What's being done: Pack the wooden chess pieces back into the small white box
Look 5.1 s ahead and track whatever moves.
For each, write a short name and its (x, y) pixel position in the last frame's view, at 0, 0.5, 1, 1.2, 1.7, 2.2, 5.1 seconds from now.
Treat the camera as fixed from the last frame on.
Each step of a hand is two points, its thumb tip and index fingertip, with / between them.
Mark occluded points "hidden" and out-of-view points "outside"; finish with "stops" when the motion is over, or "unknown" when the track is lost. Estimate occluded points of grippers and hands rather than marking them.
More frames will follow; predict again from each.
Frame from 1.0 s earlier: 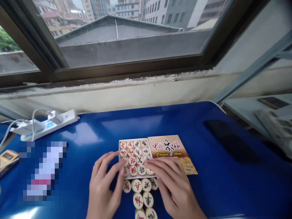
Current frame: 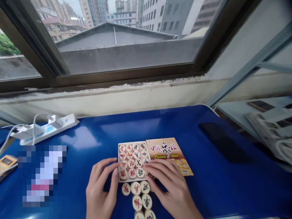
round wooden chess piece, red character: (126, 189) (126, 189) (125, 190) (125, 190) (125, 192) (122, 184) (132, 174)
round wooden chess piece, black soldier: (153, 185) (153, 185) (152, 187) (154, 190) (155, 190) (163, 189) (141, 173)
round wooden chess piece, red soldier: (139, 216) (139, 216) (139, 216) (139, 216) (139, 216) (139, 216) (133, 191)
round wooden chess piece, black cannon: (150, 215) (150, 215) (150, 215) (150, 215) (150, 215) (150, 215) (152, 187)
left hand: (115, 171)/(120, 166) (112, 174)/(117, 172) (119, 200)/(122, 189) (122, 198)/(124, 189) (123, 197)/(119, 188) (121, 190)/(120, 181) (127, 196)/(127, 200)
right hand: (151, 172)/(142, 169) (159, 177)/(150, 174) (160, 197)/(152, 189) (160, 195)/(153, 190) (160, 197)/(154, 185) (164, 192)/(162, 183) (157, 193)/(156, 195)

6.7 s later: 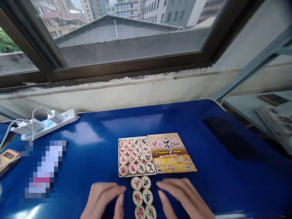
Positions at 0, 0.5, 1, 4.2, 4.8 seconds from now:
round wooden chess piece, red general: (140, 213) (139, 201) (138, 188) (131, 158) (131, 158)
round wooden chess piece, black soldier: (151, 212) (150, 200) (149, 188) (139, 158) (139, 158)
round wooden chess piece, red chariot: (137, 198) (137, 198) (137, 198) (138, 190) (127, 140)
round wooden chess piece, black chariot: (147, 196) (147, 196) (147, 196) (150, 189) (137, 140)

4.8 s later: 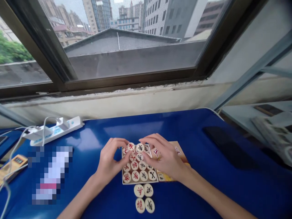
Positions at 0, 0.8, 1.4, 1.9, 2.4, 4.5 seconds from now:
round wooden chess piece, red chariot: (131, 148) (133, 152) (127, 154) (126, 157) stops
round wooden chess piece, black chariot: (140, 148) (141, 149) (147, 154) (147, 154) (147, 154) (149, 156)
round wooden chess piece, red cannon: (140, 206) (140, 206) (140, 206) (140, 206) (140, 206) (138, 179)
round wooden chess piece, black character: (150, 205) (150, 205) (150, 205) (150, 205) (150, 205) (154, 191)
left hand: (129, 149)/(128, 150) (130, 156)/(127, 158) (126, 155)/(131, 151) (126, 150)/(127, 156) (123, 146)/(126, 149) (137, 178)/(138, 169)
right hand: (145, 149)/(141, 142) (145, 154)/(138, 143) (147, 155)/(141, 156) (147, 151)/(143, 155) (148, 151)/(138, 149) (160, 186)/(155, 179)

